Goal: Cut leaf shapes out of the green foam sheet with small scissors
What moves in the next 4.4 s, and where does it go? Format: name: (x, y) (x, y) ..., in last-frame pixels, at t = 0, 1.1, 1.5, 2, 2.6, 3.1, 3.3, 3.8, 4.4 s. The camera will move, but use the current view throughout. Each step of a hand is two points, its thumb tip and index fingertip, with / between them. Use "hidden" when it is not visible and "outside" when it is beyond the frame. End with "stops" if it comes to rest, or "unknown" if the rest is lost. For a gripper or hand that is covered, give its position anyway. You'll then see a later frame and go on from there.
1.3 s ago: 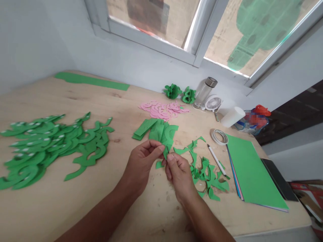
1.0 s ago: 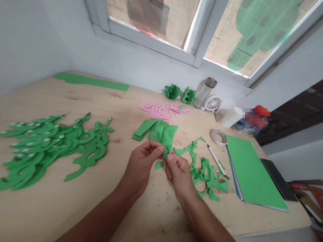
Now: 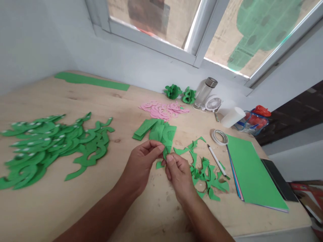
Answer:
small black scissors: (168, 155) (168, 155) (168, 155) (168, 155) (176, 150) (181, 154) (178, 155) (176, 154) (185, 151)
curly green foam leaf cutout: (166, 143) (165, 143) (165, 143) (165, 143) (164, 143) (167, 147) (164, 147) (160, 145) (173, 151)
left hand: (168, 147)/(163, 152) (169, 147)/(163, 151) (169, 148)/(164, 152) (169, 147)/(163, 152) (166, 145)/(160, 148) (172, 150)/(167, 152) (173, 151)/(165, 156) (167, 144)/(158, 148) (181, 159)/(173, 163)
right hand: (167, 152)/(163, 167) (168, 152)/(163, 168) (168, 152)/(163, 167) (168, 153)/(163, 168) (173, 150)/(170, 160) (169, 155)/(172, 158) (167, 155)/(169, 159) (167, 155)/(168, 158) (174, 150)/(175, 156)

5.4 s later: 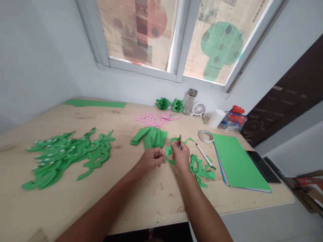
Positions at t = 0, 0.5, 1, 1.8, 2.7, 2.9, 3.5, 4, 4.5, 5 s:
small black scissors: (180, 143) (179, 142) (178, 142) (167, 148) (164, 148) (164, 149) (163, 148) (164, 148) (166, 147) (170, 143)
curly green foam leaf cutout: (170, 150) (169, 149) (167, 153) (155, 156) (99, 157) (99, 161) stops
rectangular green foam strip: (140, 134) (140, 134) (140, 134) (140, 134) (140, 134) (140, 134) (141, 135) (141, 134) (139, 130) (152, 135)
left hand: (168, 159)/(163, 160) (170, 157)/(167, 162) (170, 156)/(162, 162) (158, 160)/(152, 164) (108, 148)/(113, 151) (128, 141)/(131, 142) (137, 139)/(136, 136) (140, 135)/(137, 132) (145, 138)/(142, 140) (161, 142)/(158, 143)
right hand: (171, 141)/(172, 145) (169, 141)/(171, 146) (170, 142)/(172, 145) (157, 149)/(160, 152) (155, 149)/(156, 152) (155, 149)/(156, 153) (155, 149)/(156, 153) (157, 148)/(158, 152) (158, 147)/(159, 151) (160, 142)/(165, 146)

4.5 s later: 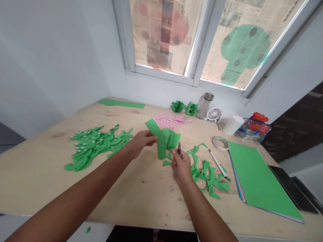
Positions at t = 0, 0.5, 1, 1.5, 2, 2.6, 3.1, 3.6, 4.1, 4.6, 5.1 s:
small black scissors: (179, 150) (184, 146) (179, 153) (173, 156) stops
rectangular green foam strip: (155, 130) (167, 136) (161, 134) (160, 135) (159, 139) stops
left hand: (160, 139)/(157, 139) (175, 144)/(172, 145) (171, 140)/(168, 143) (172, 142)/(170, 144) (173, 145)/(171, 148) (173, 144)/(171, 149) stops
right hand: (172, 148)/(172, 153) (174, 144)/(178, 149) (182, 143)/(174, 150) (176, 146)/(169, 157) stops

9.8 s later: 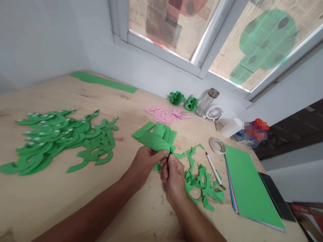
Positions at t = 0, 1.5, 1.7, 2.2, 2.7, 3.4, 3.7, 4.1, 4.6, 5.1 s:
rectangular green foam strip: (156, 142) (156, 141) (156, 141) (156, 141) (155, 141) (156, 140) (157, 140) (158, 139) (160, 139) (162, 139)
left hand: (172, 152)/(164, 163) (171, 152)/(164, 155) (170, 151)/(163, 156) (169, 153)/(163, 158) (171, 153)/(162, 159) (169, 153)/(162, 160) (169, 156)/(161, 162) (170, 155)/(163, 159) stops

